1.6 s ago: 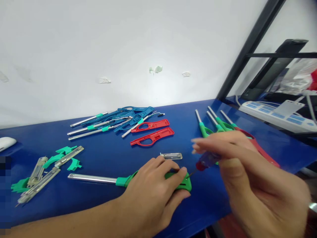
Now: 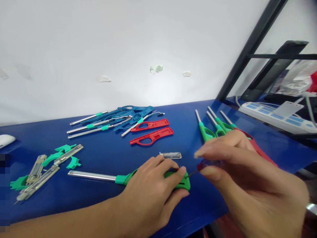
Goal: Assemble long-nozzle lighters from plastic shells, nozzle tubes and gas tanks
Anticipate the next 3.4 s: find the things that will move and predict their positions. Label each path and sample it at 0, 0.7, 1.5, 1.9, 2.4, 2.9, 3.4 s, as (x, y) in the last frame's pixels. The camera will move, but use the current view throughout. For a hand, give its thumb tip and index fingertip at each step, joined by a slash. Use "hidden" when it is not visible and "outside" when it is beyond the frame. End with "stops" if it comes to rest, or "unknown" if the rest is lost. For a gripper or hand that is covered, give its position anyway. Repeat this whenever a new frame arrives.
green long-nozzle lighter: (148, 179) (147, 179) (147, 178) (149, 179) (148, 180) (177, 169) (224, 134)
small screwdriver with red and clear handle: (202, 167) (198, 171) (195, 173) (229, 146) (187, 147) (187, 152) (187, 152)
left hand: (187, 189)/(188, 184) (187, 189)/(186, 186) (186, 188)/(185, 187) (185, 192)/(190, 174) (189, 195)/(195, 180) unknown
right hand: (205, 160)/(201, 156) (194, 167)/(198, 165) (183, 173)/(196, 166) (232, 145)/(250, 140) (192, 152)/(187, 148) (198, 193)/(189, 172) (227, 140)/(219, 139)

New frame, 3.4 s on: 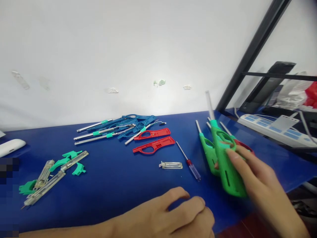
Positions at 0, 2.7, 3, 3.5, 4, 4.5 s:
green long-nozzle lighter: (223, 145) (214, 148) stops
left hand: (202, 234)/(209, 229) (128, 152)/(133, 147) (125, 153)/(132, 147) (133, 157)/(131, 150) (132, 151)/(131, 141) (130, 146)/(128, 135)

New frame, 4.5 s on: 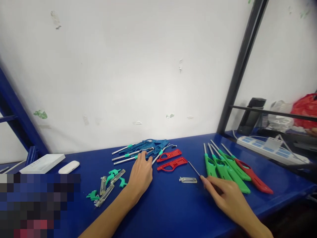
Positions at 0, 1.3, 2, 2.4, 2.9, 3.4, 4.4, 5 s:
red plastic lighter shell half: (173, 164) (171, 164) (172, 173) (171, 174) (169, 177) (172, 178) (168, 181) (169, 181)
left hand: (155, 164)/(152, 155) (166, 177)/(165, 169) (158, 184)/(164, 171) (157, 185)/(163, 173) (155, 193)/(162, 180) (162, 189)/(167, 178) (157, 185)/(162, 184) (157, 188)/(162, 187)

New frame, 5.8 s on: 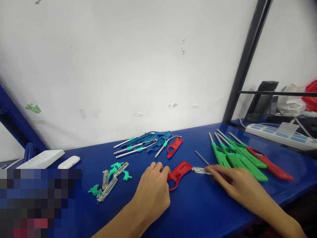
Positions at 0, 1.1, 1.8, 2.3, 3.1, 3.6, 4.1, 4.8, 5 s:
metal nozzle tube with green collar and wires: (134, 147) (134, 147) (134, 147) (134, 147) (134, 147) hidden hidden (142, 141) (146, 138)
left hand: (162, 181)/(169, 178) (162, 182)/(169, 180) (162, 181)/(169, 178) (162, 181)/(169, 178) (146, 158)/(144, 150) unknown

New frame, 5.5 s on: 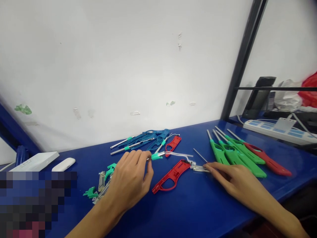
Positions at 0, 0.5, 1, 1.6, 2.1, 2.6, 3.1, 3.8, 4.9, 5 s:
red plastic lighter shell half: (173, 175) (173, 175) (165, 184) (166, 185) (168, 185) (168, 185) (169, 191) (169, 192) stops
metal nozzle tube with green collar and wires: (156, 157) (155, 165) (150, 161) (140, 175) (137, 179) (135, 179) (134, 189) (132, 192) (131, 195) (130, 195)
left hand: (148, 159)/(151, 159) (150, 171)/(154, 170) (154, 158)/(152, 167) (146, 172)/(143, 180) (148, 178)/(139, 184) (143, 175)/(139, 182) (142, 184)/(142, 189) (141, 187)/(140, 192) (138, 195)/(141, 197) (137, 195)/(141, 196)
right hand: (207, 171)/(207, 168) (207, 172)/(201, 167) (184, 193)/(176, 183) (187, 184)/(184, 185) (185, 190)/(184, 188) (186, 191)/(186, 193) (189, 198)/(189, 201) (188, 198)/(187, 200) (188, 196)/(186, 198) (187, 196)/(186, 197)

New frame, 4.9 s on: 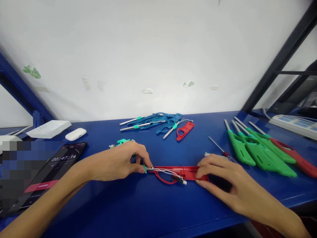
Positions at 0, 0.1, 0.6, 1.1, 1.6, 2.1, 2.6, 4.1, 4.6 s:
red plastic lighter shell half: (177, 174) (177, 174) (178, 174) (178, 174) (181, 177) (182, 179) stops
metal nozzle tube with green collar and wires: (146, 169) (145, 169) (148, 169) (149, 169) (151, 172) (153, 174) (153, 174) (154, 174) (158, 173)
left hand: (147, 171)/(150, 173) (147, 170)/(151, 172) (154, 168)/(149, 173) (155, 170)/(149, 172) (158, 173)/(152, 176) (159, 176)/(152, 178) (160, 177)/(152, 178) (161, 175)/(155, 178) (165, 174)/(163, 176)
right hand: (200, 180)/(198, 181) (200, 180)/(198, 180) (200, 179)/(198, 181) (200, 181)/(198, 181) (199, 186)/(196, 177) (193, 184)/(188, 179) (196, 183)/(186, 180) (197, 186)/(182, 179) (192, 196)/(177, 176)

